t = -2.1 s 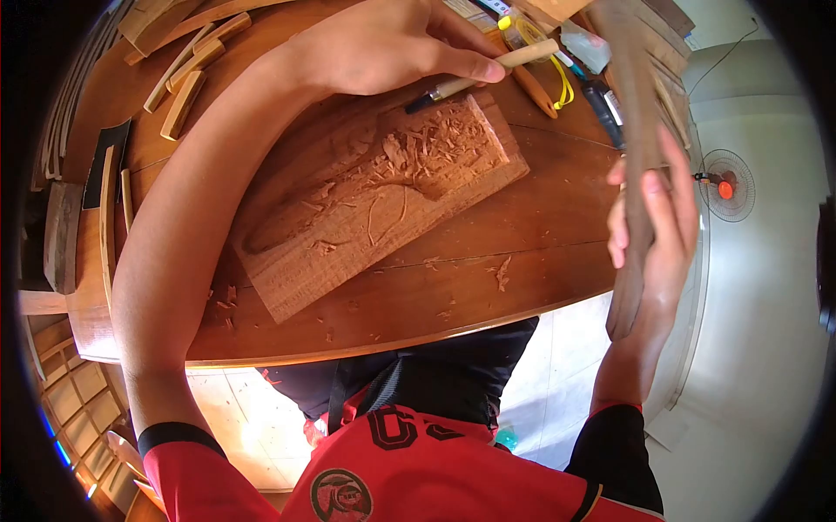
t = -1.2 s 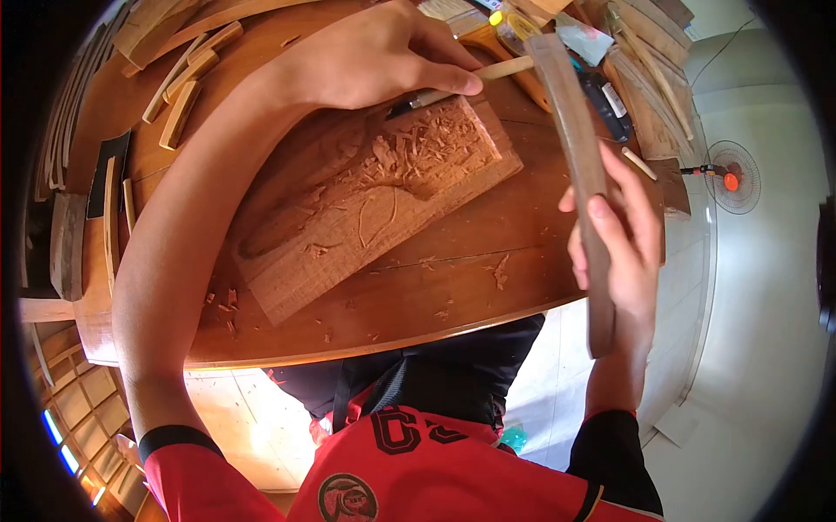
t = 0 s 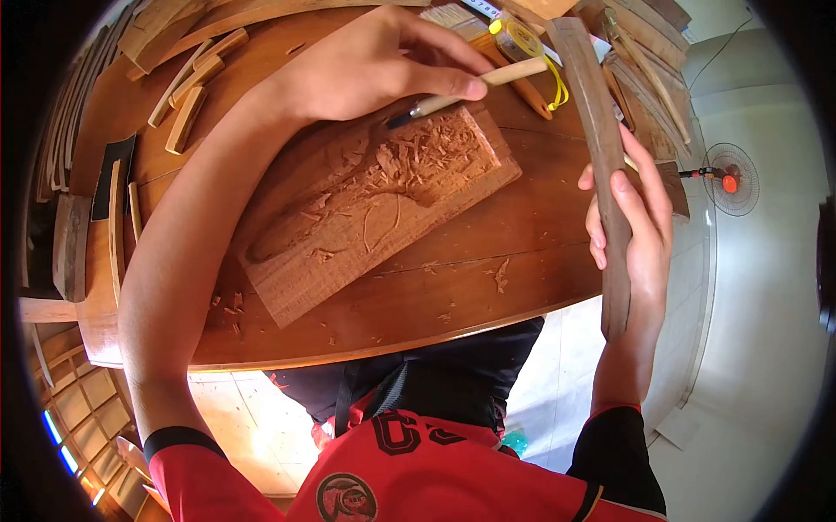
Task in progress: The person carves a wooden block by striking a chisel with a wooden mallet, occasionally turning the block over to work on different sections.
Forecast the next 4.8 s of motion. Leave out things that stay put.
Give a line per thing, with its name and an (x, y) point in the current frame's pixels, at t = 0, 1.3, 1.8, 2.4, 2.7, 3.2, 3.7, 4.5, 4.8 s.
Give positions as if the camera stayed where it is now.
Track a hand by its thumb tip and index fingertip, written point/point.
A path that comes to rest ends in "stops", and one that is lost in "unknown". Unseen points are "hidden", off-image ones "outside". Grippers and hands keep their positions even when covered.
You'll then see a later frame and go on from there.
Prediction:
chisel with pale wooden handle: (468, 90) (473, 82) (467, 82) (461, 90) (458, 90) (454, 92) (449, 98) (472, 79) (481, 84)
long dark wooden mallet stick: (609, 170) (622, 174) (624, 174) (601, 181) (631, 176) (600, 178) (597, 180) (609, 175) (616, 172)
left hand: (481, 90)/(479, 79) (476, 84)/(471, 74) (473, 87)/(470, 76) (468, 94)/(466, 80) (463, 93)/(455, 81) (461, 96)/(453, 84) (455, 98)/(448, 88) (482, 79)/(471, 71) (495, 87)/(483, 77)
right hand: (621, 171)/(610, 124) (634, 181)/(629, 132) (624, 176)/(617, 123) (608, 180)/(598, 131) (634, 164)/(628, 122) (625, 163)/(610, 119) (613, 167)/(596, 127) (621, 178)/(610, 128) (624, 169)/(614, 121)

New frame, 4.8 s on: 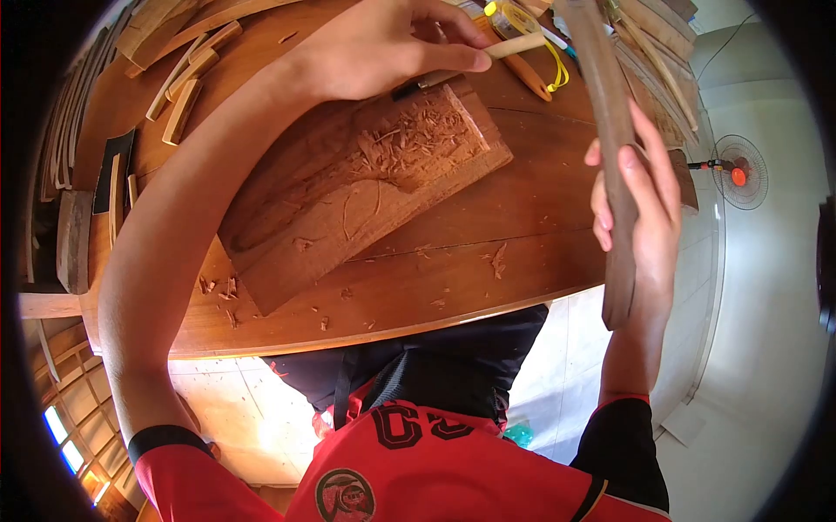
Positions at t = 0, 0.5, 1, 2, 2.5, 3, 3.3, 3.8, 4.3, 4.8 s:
chisel with pale wooden handle: (470, 63) (472, 54) (465, 57) (462, 64) (457, 68) (455, 69) (453, 69) (445, 71) (429, 79) (480, 57)
long dark wooden mallet stick: (617, 151) (615, 150) (640, 154) (628, 159) (586, 167) (592, 163) (610, 155) (621, 152) (605, 153) (608, 153)
left hand: (484, 63)/(473, 56) (486, 52)/(480, 42) (476, 58)/(472, 49) (482, 61)/(468, 54) (471, 63)/(462, 52) (466, 62)/(457, 60) (461, 68)/(456, 58) (452, 68)/(444, 63) (441, 74)/(429, 69) (500, 52)/(479, 48)
right hand: (624, 148)/(613, 99) (622, 148)/(614, 100) (637, 146)/(631, 100) (641, 159)/(635, 117) (606, 159)/(599, 111) (598, 160)/(584, 111) (619, 146)/(606, 106) (630, 138)/(622, 92) (615, 145)/(607, 97) (618, 154)/(611, 106)

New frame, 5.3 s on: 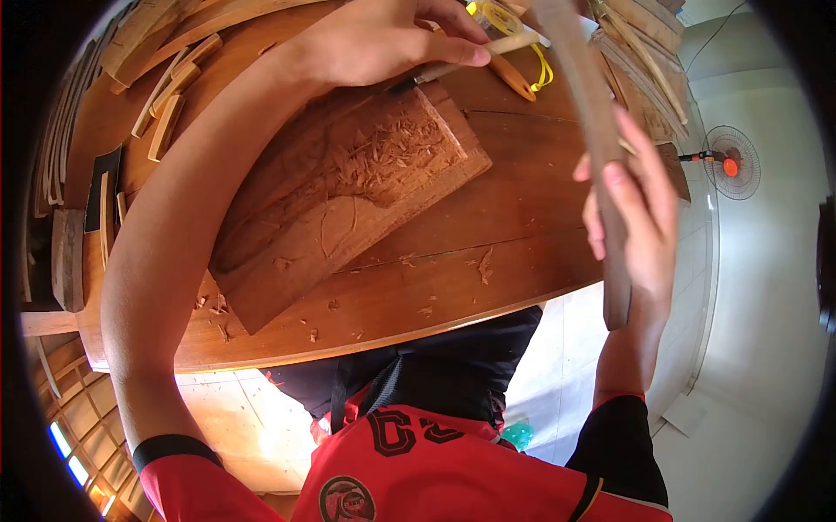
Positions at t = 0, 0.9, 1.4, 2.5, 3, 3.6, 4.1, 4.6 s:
chisel with pale wooden handle: (465, 60) (465, 55) (468, 52) (461, 54) (460, 54) (455, 54) (457, 45) (459, 54)
long dark wooden mallet stick: (605, 151) (625, 146) (605, 141) (597, 142) (598, 145) (597, 140) (605, 145) (606, 142)
left hand: (483, 56)/(477, 47) (482, 45)/(477, 45) (485, 45)/(481, 42) (480, 45)/(472, 47) (480, 44)/(468, 45) (485, 45)/(457, 66) (475, 36)/(457, 77) (491, 46)/(494, 56)
right hand: (614, 164)/(611, 106) (635, 142)/(627, 93) (612, 145)/(608, 90) (610, 137)/(605, 86) (607, 141)/(599, 92) (610, 131)/(605, 83) (612, 142)/(606, 87) (611, 143)/(608, 85)

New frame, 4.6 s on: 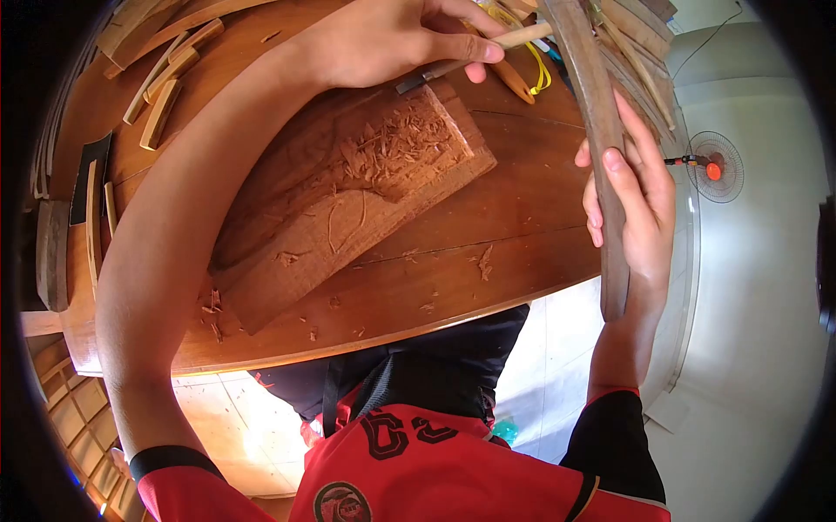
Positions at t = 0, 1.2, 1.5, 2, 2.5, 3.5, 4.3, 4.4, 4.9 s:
chisel with pale wooden handle: (474, 55) (472, 56) (471, 58) (472, 49) (462, 62) (465, 56) (462, 57) (462, 61) (458, 63)
long dark wooden mallet stick: (606, 146) (601, 150) (605, 146) (639, 149) (596, 154) (609, 143) stops
left hand: (508, 49)/(507, 59) (499, 48)/(488, 57) (503, 51)/(491, 57) (500, 43)/(490, 51) (499, 51)/(483, 61) (495, 53)/(480, 61) (485, 55)/(471, 58) (490, 56)/(471, 60) (484, 61)/(459, 67)
right hand: (612, 148)/(610, 93) (606, 149)/(600, 97) (611, 147)/(605, 96) (643, 143)/(640, 95) (607, 150)/(601, 97) (614, 150)/(607, 97) stops

